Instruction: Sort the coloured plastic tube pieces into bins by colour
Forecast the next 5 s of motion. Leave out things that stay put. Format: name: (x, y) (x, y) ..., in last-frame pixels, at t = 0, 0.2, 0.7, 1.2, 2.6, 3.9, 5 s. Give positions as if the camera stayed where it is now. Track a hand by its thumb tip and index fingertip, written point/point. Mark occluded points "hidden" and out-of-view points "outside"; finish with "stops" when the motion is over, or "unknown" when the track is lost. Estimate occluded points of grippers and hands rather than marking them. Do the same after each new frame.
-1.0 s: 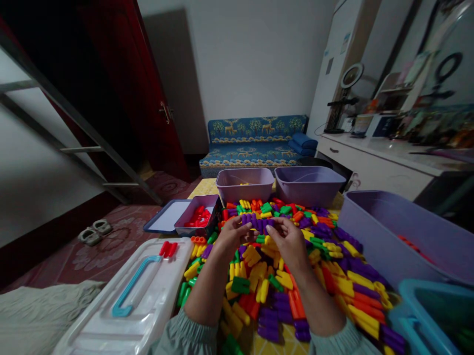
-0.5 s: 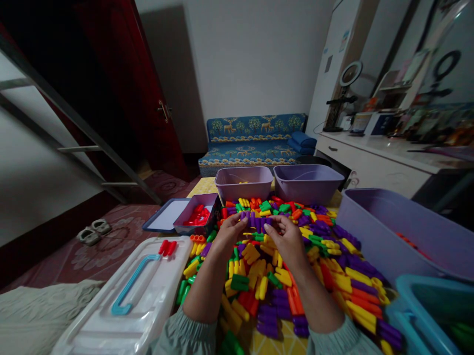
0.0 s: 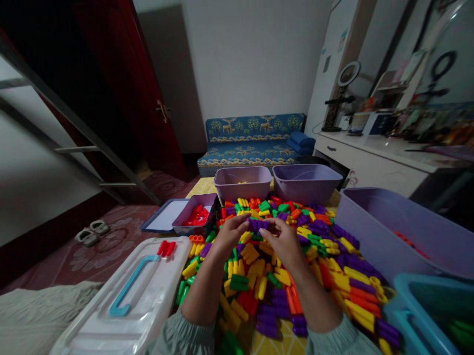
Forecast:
bunch of purple tube pieces: (257, 226) (260, 225) (290, 179) hidden hidden hidden hidden
left hand: (253, 221)/(252, 215) (258, 225)/(255, 216) (275, 183)/(275, 177) (246, 226)/(249, 220) (246, 241)/(249, 236) (255, 235)/(258, 232) (256, 237)/(259, 232)
right hand: (262, 230)/(262, 223) (262, 228)/(263, 222) (290, 187)/(293, 178) (283, 218)/(282, 216) (270, 244)/(265, 235) (253, 216)/(251, 211) (305, 227)/(320, 218)

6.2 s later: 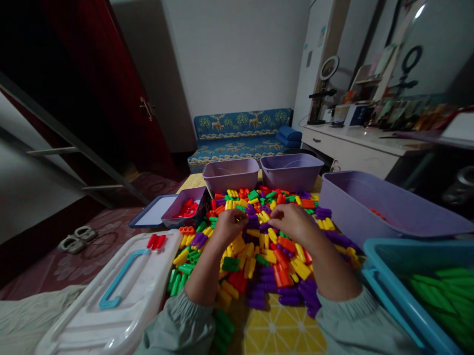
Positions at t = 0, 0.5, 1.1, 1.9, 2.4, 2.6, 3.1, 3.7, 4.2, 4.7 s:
orange tube block: hidden hidden (259, 208) (260, 203) (378, 200) hidden hidden hidden hidden hidden
left hand: (246, 222)/(249, 220) (277, 246)/(284, 246) (266, 211)/(262, 213) (259, 208)/(258, 201) (253, 209)/(252, 205) (257, 227)/(259, 221) (244, 259)/(247, 243) (262, 222)/(257, 208) (257, 209)/(247, 212) (260, 213)/(258, 204)
right hand: (270, 220)/(271, 219) (270, 212)/(272, 213) (264, 204)/(269, 194) (257, 207)/(258, 207) (341, 184)/(350, 181) (319, 183)/(321, 178) (288, 250)/(279, 240) (261, 216)/(258, 206) (256, 212)/(257, 209) (267, 205)/(273, 195)

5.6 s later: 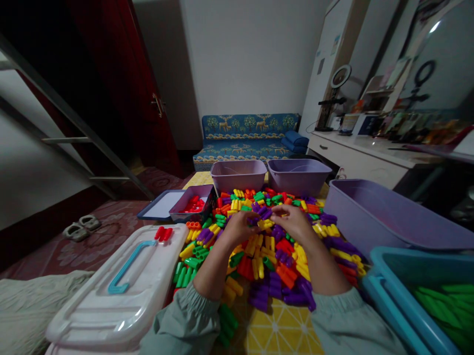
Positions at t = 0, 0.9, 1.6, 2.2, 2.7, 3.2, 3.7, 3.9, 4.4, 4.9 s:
bunch of yellow tube pieces: hidden (258, 224) (257, 211) (255, 210) (260, 214) (255, 208) (243, 170) (243, 172) hidden hidden
left hand: (259, 229)/(260, 217) (256, 233)/(259, 215) (253, 206)/(254, 203) (257, 204)/(257, 204) (263, 215)/(260, 220) (246, 204)/(246, 203) unknown
right hand: (273, 216)/(272, 211) (268, 234)/(258, 219) (265, 218)/(260, 206) (259, 215)/(259, 204) (260, 218)/(257, 212) (268, 203)/(267, 198) (264, 159)/(255, 162) (265, 158)/(258, 158) (267, 220)/(267, 220) (260, 238)/(254, 229)

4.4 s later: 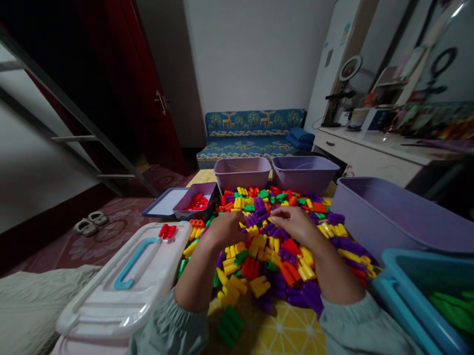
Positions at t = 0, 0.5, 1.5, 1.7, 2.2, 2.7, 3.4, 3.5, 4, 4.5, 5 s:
bunch of purple tube pieces: hidden hidden (261, 220) (263, 222) (261, 207) (267, 207) (292, 161) (303, 149) hidden hidden hidden
left hand: (249, 237)/(249, 226) (261, 249)/(259, 225) (256, 220)/(261, 212) (256, 216)/(259, 210) (261, 208)/(255, 205) (265, 207)/(265, 207) (283, 161)/(284, 163) (281, 150)/(277, 148) (257, 220)/(256, 205) (260, 224)/(262, 211) (259, 221)/(262, 214)
right hand: (272, 219)/(271, 219) (264, 236)/(258, 227) (266, 235)/(262, 231) (266, 230)/(260, 226) (267, 221)/(267, 207) (270, 211)/(269, 202) (287, 162)/(291, 169) (292, 154)/(295, 157) (281, 212)/(279, 206) (270, 224)/(267, 210) (269, 225)/(267, 212)

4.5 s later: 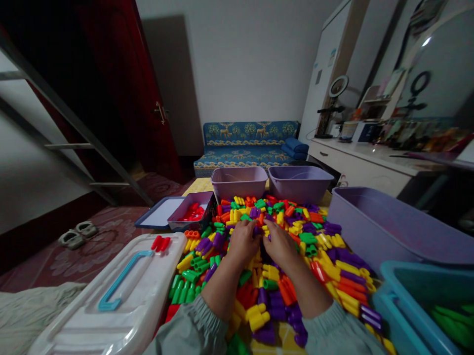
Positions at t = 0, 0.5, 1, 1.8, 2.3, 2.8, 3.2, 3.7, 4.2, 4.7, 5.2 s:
yellow tube piece: (266, 231) (266, 231) (266, 231) (266, 231) (266, 232) (267, 232) (269, 230) (276, 230) (275, 231) (273, 232) hidden
left hand: (258, 235)/(259, 222) (256, 231)/(259, 224) (258, 233)/(260, 225) (258, 232)/(260, 225) (258, 232)/(260, 226) (254, 231)/(258, 224) (258, 230)/(261, 218) (261, 225)/(263, 224) (260, 222)/(254, 209) (248, 216)/(244, 208) (252, 218)/(253, 213)
right hand: (267, 235)/(264, 220) (266, 236)/(264, 222) (266, 236)/(264, 223) (266, 236)/(265, 223) (266, 235)/(265, 222) (268, 238)/(260, 220) (263, 228)/(263, 218) (268, 221)/(268, 216) (266, 223)/(263, 218) (265, 223)/(262, 220) (266, 220)/(266, 217)

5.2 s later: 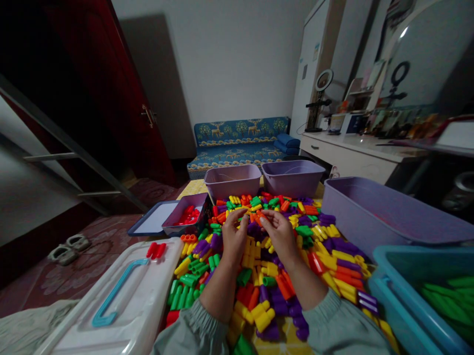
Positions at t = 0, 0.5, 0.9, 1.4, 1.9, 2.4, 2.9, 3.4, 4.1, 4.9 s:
orange tube piece: (254, 216) (236, 216) (232, 216) (235, 215) (249, 217) (249, 216) (250, 212) (254, 212) (259, 214) (398, 224)
left hand: (247, 216)/(248, 211) (233, 215)/(235, 213) (228, 214)/(229, 212) (232, 214)/(232, 209) (246, 213)/(246, 207) (252, 217)/(243, 206) (251, 215)/(246, 214) (251, 216)/(248, 213) (255, 217)/(251, 210) (251, 215)/(247, 208)
right hand: (261, 216)/(261, 213) (261, 216)/(259, 218) (249, 220)/(248, 211) (257, 221)/(252, 216) (256, 214)/(256, 209) (253, 215)/(253, 212) (252, 214)/(250, 215) (256, 212)/(255, 218) (256, 217)/(256, 214) (290, 196)/(287, 197)

